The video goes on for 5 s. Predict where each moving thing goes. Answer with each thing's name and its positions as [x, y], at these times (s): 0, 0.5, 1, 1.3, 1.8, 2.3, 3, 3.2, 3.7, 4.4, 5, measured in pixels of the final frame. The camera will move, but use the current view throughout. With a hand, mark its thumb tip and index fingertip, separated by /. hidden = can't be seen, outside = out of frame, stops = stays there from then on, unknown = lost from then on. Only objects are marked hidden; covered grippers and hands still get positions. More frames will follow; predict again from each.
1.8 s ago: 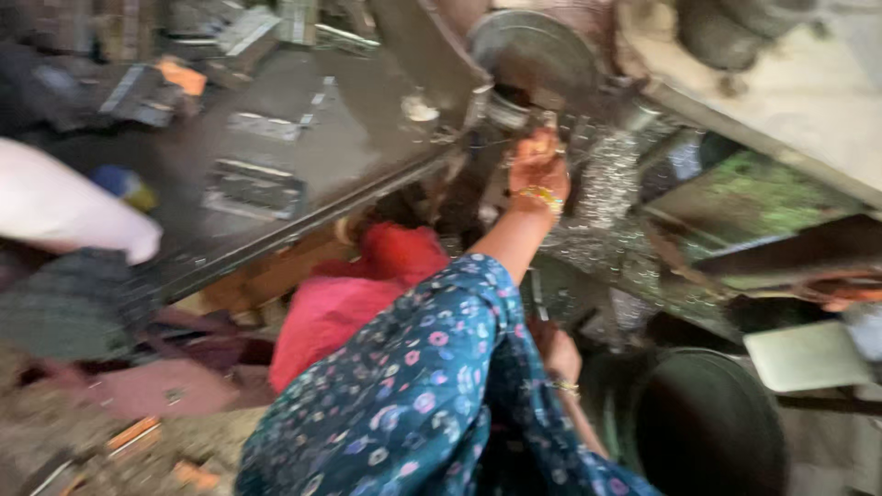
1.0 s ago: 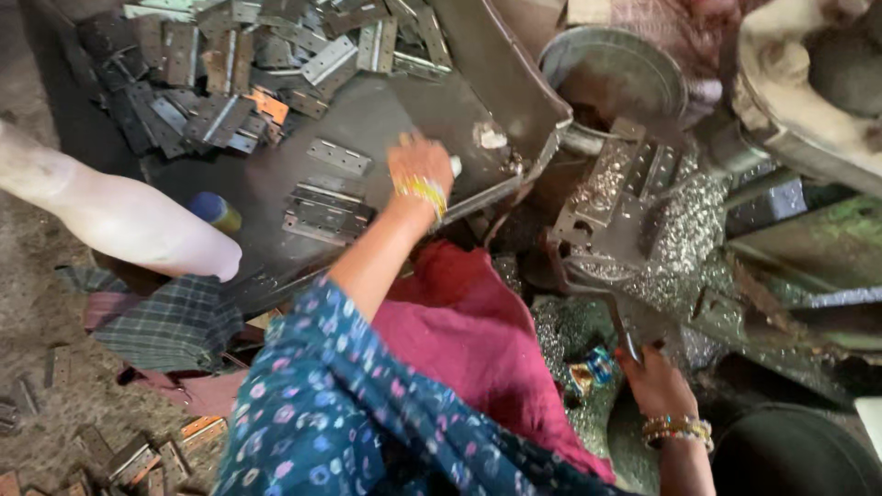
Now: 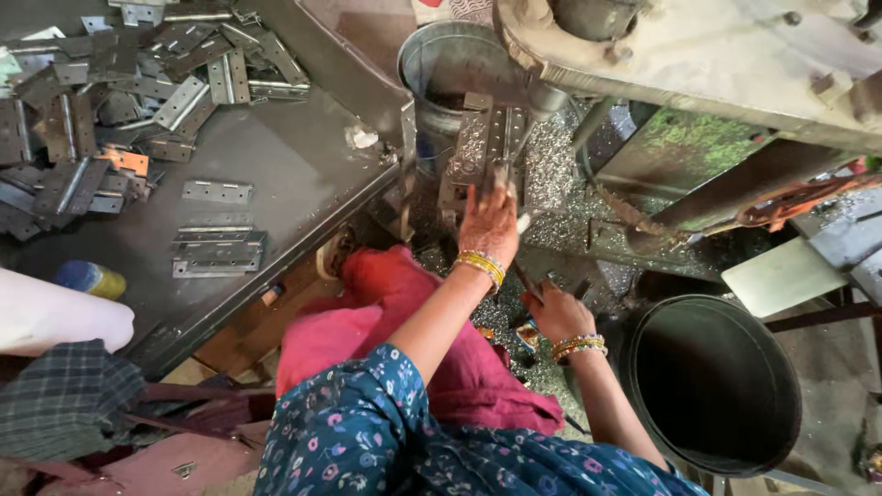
bent metal lever handle: [528, 282] [520, 289] [526, 278] [519, 287] [518, 288] [529, 264] [524, 281] stops
steel hinge with holes: [502, 183] [495, 162] hidden hidden hidden hidden hidden hidden hidden hidden hidden
left hand: [507, 211]/[504, 184] [505, 192]/[495, 175] [502, 172]/[497, 154] [504, 168]/[500, 150] [505, 169]/[497, 146] [519, 190]/[519, 172] [505, 200]/[497, 194] [504, 193]/[491, 171] [501, 192]/[495, 184] stops
right hand: [524, 292]/[545, 294] [517, 313]/[530, 310] [530, 302]/[541, 304] [522, 308]/[537, 316] [517, 309]/[535, 318] [521, 280]/[547, 284] [521, 300]/[536, 303] [521, 305]/[537, 312] [529, 310]/[535, 303] [525, 296]/[539, 303] [523, 299]/[537, 307]

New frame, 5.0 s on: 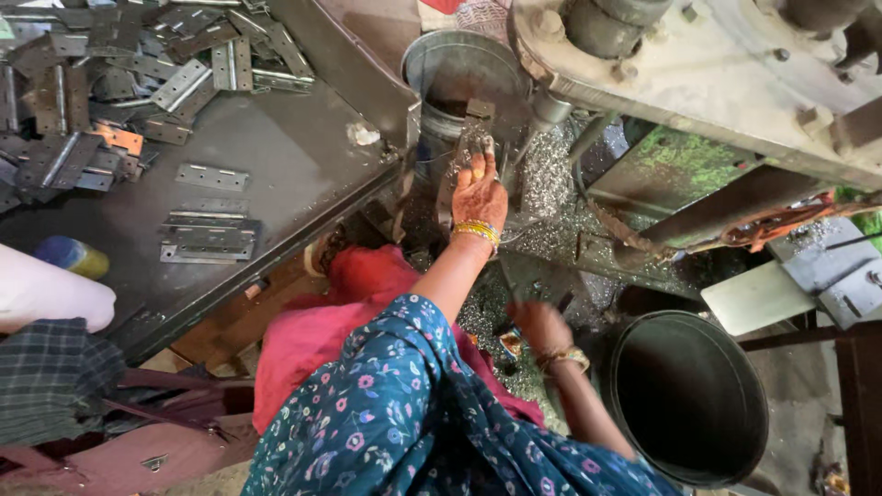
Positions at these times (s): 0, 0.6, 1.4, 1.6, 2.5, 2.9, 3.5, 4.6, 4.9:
bent metal lever handle: [509, 287] [506, 294] [507, 297] [510, 290] [528, 289] [531, 291] [533, 306] [518, 290] [511, 301]
folded steel hinge: [212, 176] [212, 176] [212, 176] [212, 176] [254, 153] [270, 145] [398, 223] [502, 195] [502, 181]
left hand: [495, 192]/[489, 187] [493, 181]/[488, 169] [494, 171]/[489, 152] [460, 179]/[463, 163] [282, 109]/[284, 94] [260, 156]/[244, 143] [369, 221]/[367, 198] [497, 216]/[489, 203] [498, 205]/[489, 199]
right hand: [510, 306]/[523, 315] [504, 310]/[515, 318] [502, 324]/[518, 331] [517, 316]/[526, 322] [531, 309]/[550, 318] [533, 310]/[549, 317] [431, 270]/[439, 220] [516, 310]/[529, 305] [505, 323]/[520, 322]

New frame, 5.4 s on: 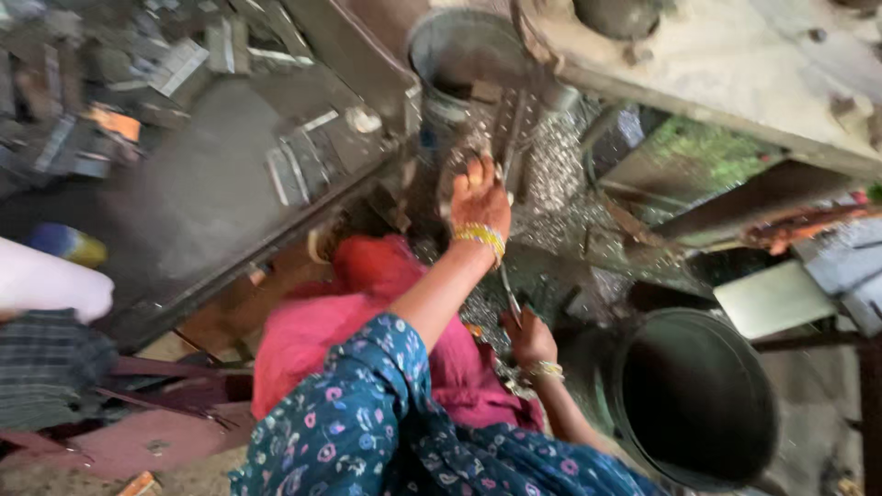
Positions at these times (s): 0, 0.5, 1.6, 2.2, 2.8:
bent metal lever handle: [510, 295] [511, 288] [520, 274] [518, 282] [518, 285]
left hand: [502, 190]/[494, 178] [502, 180]/[495, 166] [504, 210]/[498, 186] [515, 203]/[501, 196] [504, 190]/[496, 180]
right hand: [504, 313]/[517, 317] [512, 310]/[518, 309] [515, 288]/[537, 296] [510, 295]/[534, 299] [510, 306]/[525, 313]

